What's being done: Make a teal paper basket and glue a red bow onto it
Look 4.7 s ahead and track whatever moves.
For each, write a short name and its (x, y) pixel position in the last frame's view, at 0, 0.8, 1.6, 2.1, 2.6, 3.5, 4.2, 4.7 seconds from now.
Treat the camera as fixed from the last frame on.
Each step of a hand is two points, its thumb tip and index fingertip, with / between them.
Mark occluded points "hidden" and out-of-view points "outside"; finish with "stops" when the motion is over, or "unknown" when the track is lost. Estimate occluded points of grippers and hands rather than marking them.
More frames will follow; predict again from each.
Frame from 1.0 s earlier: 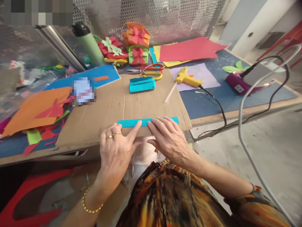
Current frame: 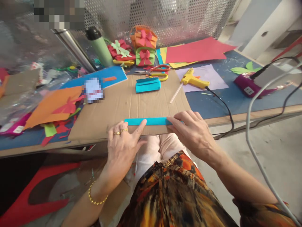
left hand: (143, 136)/(142, 120) (136, 120)/(138, 125) (137, 115)/(138, 120) (136, 118)/(135, 118) (127, 116)/(129, 117) (132, 125)/(149, 118) (131, 125)/(146, 117) (113, 123)/(117, 108)
right hand: (173, 125)/(172, 125) (172, 123)/(174, 129) (169, 117)/(170, 123) (170, 115)/(171, 118) (176, 115)/(176, 120) (170, 134)/(174, 120) (168, 138)/(167, 118) (169, 137)/(166, 118)

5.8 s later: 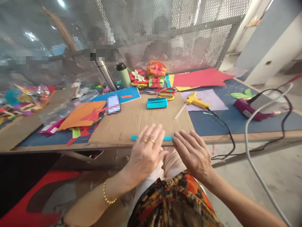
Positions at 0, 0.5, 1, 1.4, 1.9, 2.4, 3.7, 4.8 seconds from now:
narrow teal paper strip: (164, 138) (168, 135) (155, 87) (155, 94) (152, 96) (152, 99) (154, 100) (155, 101)
yellow hot glue gun: (196, 102) (196, 102) (196, 102) (196, 102) (192, 99) (194, 78) (182, 77) (181, 81)
left hand: (165, 148)/(161, 132) (153, 135)/(159, 138) (156, 87)/(160, 91) (159, 93)/(162, 92) (153, 90)/(159, 89) (155, 92)/(158, 92) (158, 95)/(160, 94) (158, 96)/(161, 94)
right hand: (179, 147)/(171, 139) (186, 134)/(182, 135) unknown

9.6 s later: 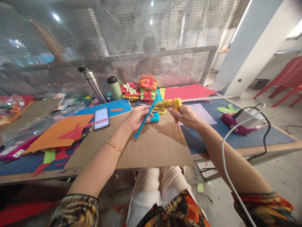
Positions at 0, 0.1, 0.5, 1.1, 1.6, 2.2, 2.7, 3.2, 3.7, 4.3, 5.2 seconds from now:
narrow teal paper strip: (147, 117) (147, 117) (147, 117) (148, 115) (147, 115) (146, 114) (146, 114) (145, 113) (144, 113) stops
yellow hot glue gun: (170, 103) (170, 103) (171, 103) (164, 110) (164, 110) (163, 113) (162, 114) (161, 117) (160, 120) (160, 122) (191, 106)
left hand: (149, 110)/(152, 109) (149, 111)/(151, 109) (149, 110)/(151, 109) (149, 109)/(151, 107) (148, 109)/(150, 106) (147, 108)/(150, 104) (146, 108)/(149, 103) (145, 107)/(147, 104) (144, 107)/(148, 103) (144, 107)/(146, 104) (145, 106)/(147, 100)
right hand: (166, 109)/(174, 118) (167, 108)/(174, 117) (167, 107)/(175, 118) (162, 115)/(169, 122) (161, 116)/(165, 120) (160, 119)/(165, 123) (159, 121)/(166, 125) (158, 122)/(164, 126) (157, 126)/(166, 129) (157, 128)/(164, 130) (188, 109)/(191, 111)

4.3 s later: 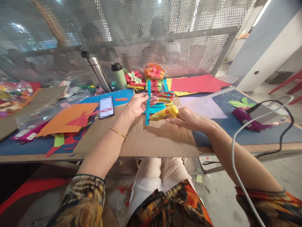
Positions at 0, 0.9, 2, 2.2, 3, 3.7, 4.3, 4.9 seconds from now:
narrow teal paper strip: (148, 103) (148, 101) (151, 132) (148, 138) (153, 140) stops
yellow hot glue gun: (166, 113) (200, 98) (205, 110) stops
left hand: (149, 97)/(152, 94) (150, 96)/(153, 89) (141, 148)/(141, 137) (151, 152)/(153, 141) (166, 157)/(160, 138) (152, 154)/(147, 139) (161, 162)/(150, 137) (160, 161)/(151, 137)
right hand: (163, 119)/(169, 122) (196, 101)/(200, 103) (162, 141)/(166, 138) (162, 141)/(165, 140) (164, 159)/(167, 143) (157, 161)/(161, 142) (157, 159)/(161, 142) (171, 157)/(175, 141)

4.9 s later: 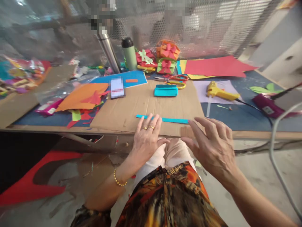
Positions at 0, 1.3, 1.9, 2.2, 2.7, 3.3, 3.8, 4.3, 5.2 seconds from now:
narrow teal paper strip: (163, 120) (162, 120) (162, 119) (164, 115) (162, 116) (156, 114) (168, 77) (195, 75) (198, 83)
folded teal paper basket: (166, 91) (166, 91) (166, 91) (166, 91) (166, 91) (166, 91) (166, 91) (168, 89) (182, 77)
left hand: (170, 139)/(163, 118) (156, 133)/(149, 116) (166, 139)/(158, 118) (164, 135)/(156, 114) (163, 136)/(159, 112) (170, 100)/(166, 106) (187, 63)/(176, 73) (161, 90)/(161, 87) (176, 60)/(175, 72)
right hand: (182, 136)/(188, 122) (175, 136)/(177, 124) (177, 134)/(177, 125) (200, 117)/(196, 113) (181, 119)/(182, 121) (199, 62)/(182, 87) (173, 53)/(180, 67) (196, 55)/(199, 57) (184, 74)/(188, 77)

